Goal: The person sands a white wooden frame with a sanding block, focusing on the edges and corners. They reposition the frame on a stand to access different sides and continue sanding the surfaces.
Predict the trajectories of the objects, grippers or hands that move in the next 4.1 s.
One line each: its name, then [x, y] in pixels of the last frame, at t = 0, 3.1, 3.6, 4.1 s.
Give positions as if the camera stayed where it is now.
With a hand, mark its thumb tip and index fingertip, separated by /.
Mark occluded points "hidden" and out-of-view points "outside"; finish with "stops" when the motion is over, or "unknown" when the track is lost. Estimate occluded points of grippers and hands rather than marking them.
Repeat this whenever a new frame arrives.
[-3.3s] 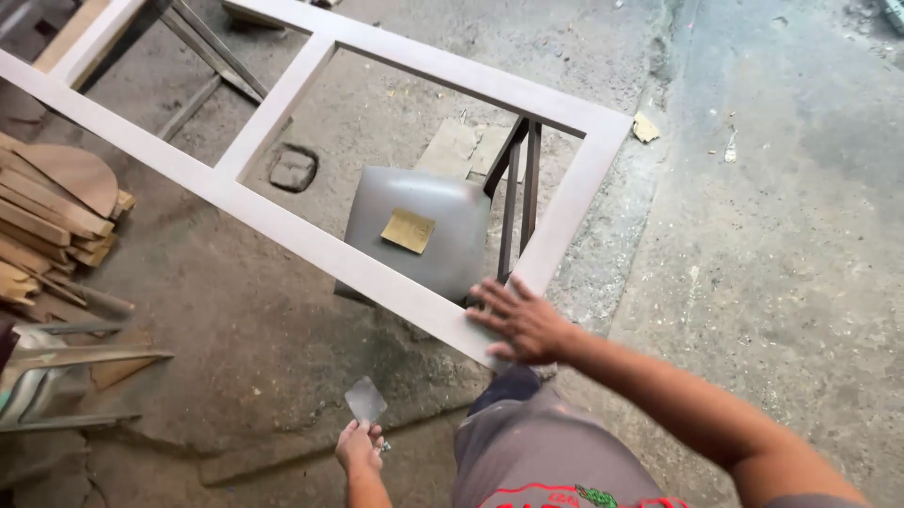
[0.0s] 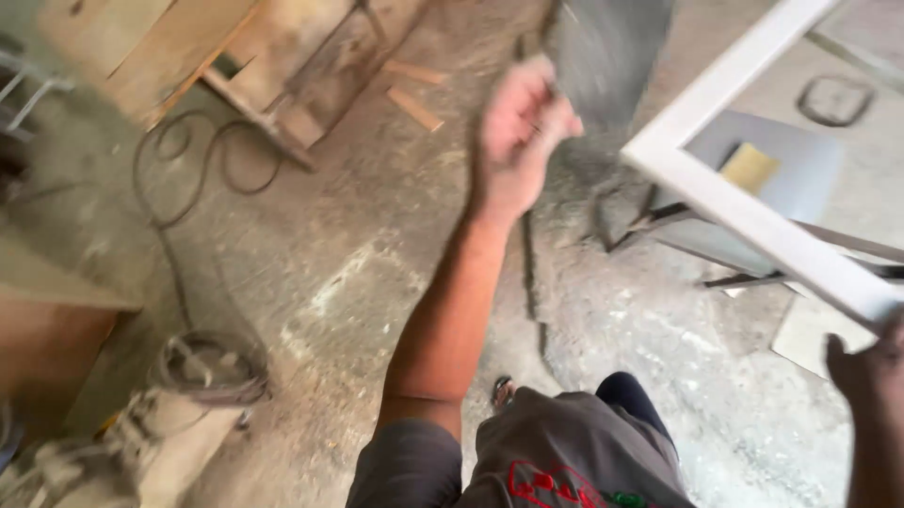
dark gray sanding sheet: [607, 63] outside outside [540, 188]
left hand: [557, 121]/[555, 108] outside outside [517, 234]/[516, 214]

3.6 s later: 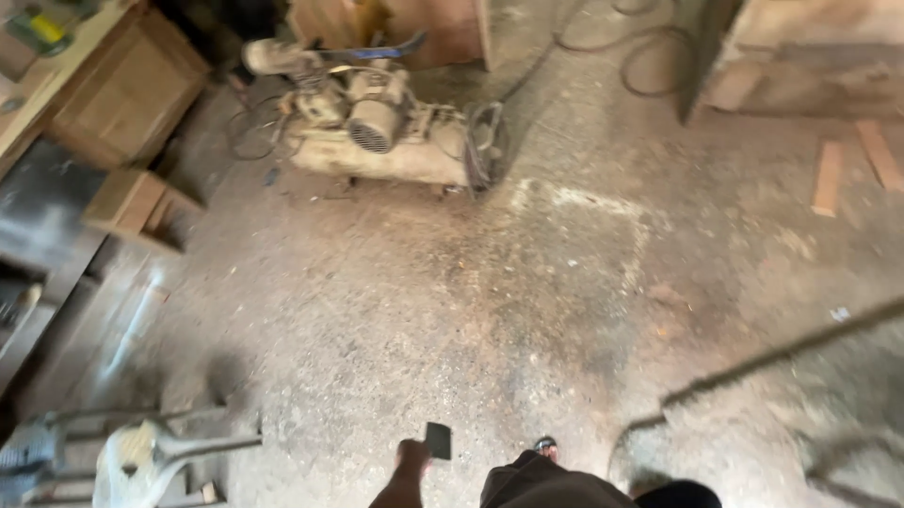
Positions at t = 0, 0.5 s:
dark gray sanding sheet: [438, 440] outside
left hand: [430, 444]/[427, 451] outside

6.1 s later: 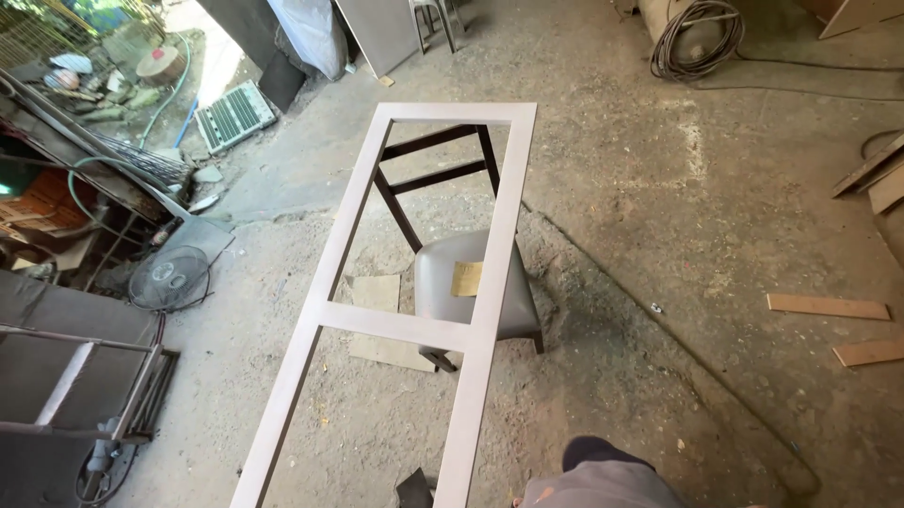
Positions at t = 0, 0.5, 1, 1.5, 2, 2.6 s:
white wooden frame: [374, 395] [374, 395] [374, 395] [391, 465] [395, 453] [393, 456]

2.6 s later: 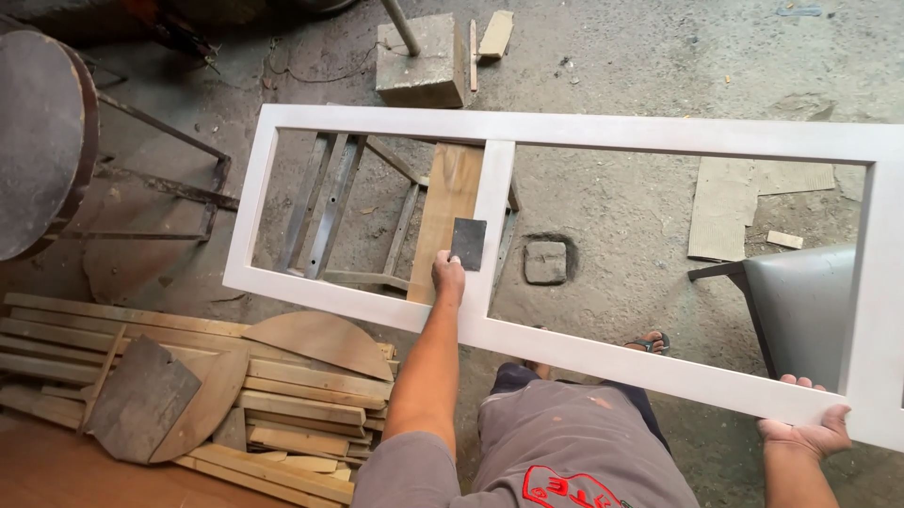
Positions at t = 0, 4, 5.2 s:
white wooden frame: [650, 261] [761, 234] [673, 156]
dark gray sanding sheet: [468, 243] [440, 101] [532, 155]
left hand: [454, 258]/[455, 253] [386, 157]/[392, 104] [476, 168]/[513, 150]
right hand: [841, 403]/[822, 393] outside [785, 88]/[866, 103]

